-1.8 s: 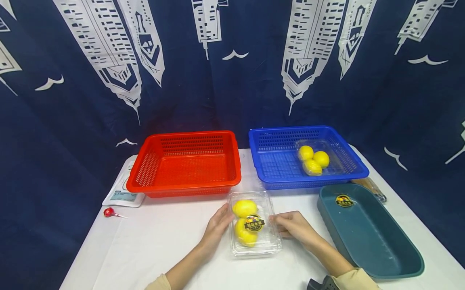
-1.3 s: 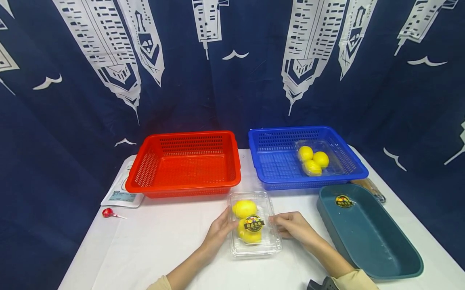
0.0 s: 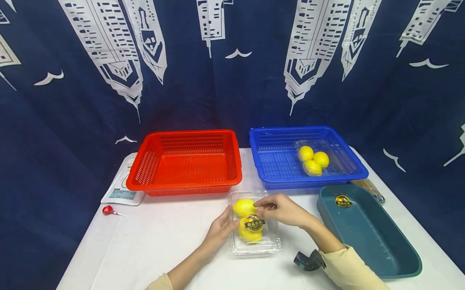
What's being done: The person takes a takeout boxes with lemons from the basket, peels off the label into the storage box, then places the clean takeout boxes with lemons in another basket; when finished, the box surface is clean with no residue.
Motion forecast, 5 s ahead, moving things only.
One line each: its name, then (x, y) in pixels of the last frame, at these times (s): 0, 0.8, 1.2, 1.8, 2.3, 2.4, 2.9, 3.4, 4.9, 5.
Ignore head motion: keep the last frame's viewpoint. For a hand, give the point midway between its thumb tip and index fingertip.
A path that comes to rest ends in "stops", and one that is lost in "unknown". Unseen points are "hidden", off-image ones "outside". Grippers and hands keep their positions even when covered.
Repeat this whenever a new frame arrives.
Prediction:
round black and gold label sticker: (254, 223) (254, 223) (254, 224) (254, 224) (255, 223) (255, 223) (255, 223) (256, 223) (260, 218) (266, 215)
right hand: (262, 211) (263, 218) (261, 219) (261, 218) (261, 218) (261, 218) (261, 217) (262, 216) (270, 211) (276, 209)

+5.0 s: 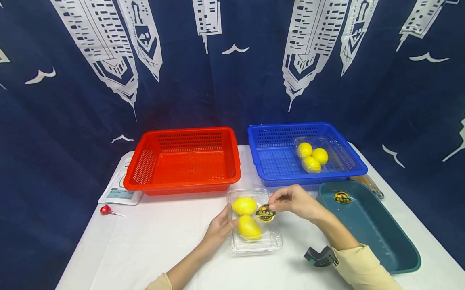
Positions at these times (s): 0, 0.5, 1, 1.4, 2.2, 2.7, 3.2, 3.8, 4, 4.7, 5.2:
round black and gold label sticker: (265, 213) (312, 202) (338, 200) (336, 207) (332, 208) stops
right hand: (275, 207) (320, 196) (344, 196) (342, 203) (335, 210) (337, 212) (338, 209) (332, 199) (329, 198) (305, 208) (285, 216)

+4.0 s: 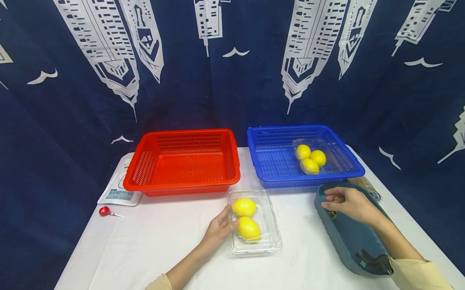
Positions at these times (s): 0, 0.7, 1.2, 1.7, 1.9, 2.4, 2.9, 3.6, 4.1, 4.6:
clear plastic box with two lemons: (254, 222) (254, 223) (254, 223) (253, 223) (253, 223) (252, 223) (256, 226) (260, 227) (263, 229) (266, 231)
left hand: (238, 213) (238, 213) (238, 213) (238, 214) (237, 214) (238, 214) (240, 216) (238, 209) (248, 200) (260, 185)
right hand: (328, 199) (303, 208) (284, 216) (278, 217) (274, 217) (270, 216) (272, 221) (277, 222) (280, 224) (282, 226)

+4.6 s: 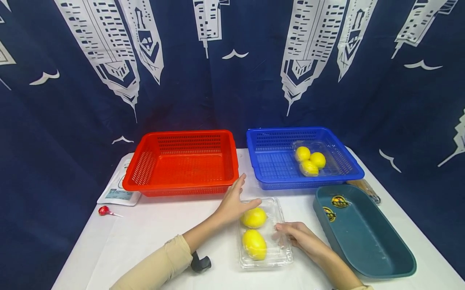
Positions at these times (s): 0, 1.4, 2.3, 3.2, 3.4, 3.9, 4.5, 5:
clear plastic box with two lemons: (264, 233) (263, 233) (270, 238) (304, 226) (307, 210) (298, 163) (287, 148) (278, 150)
left hand: (258, 186) (269, 167) unknown
right hand: (280, 228) (280, 228) (286, 233) (320, 211) (322, 198) (315, 157) (303, 138) (294, 142)

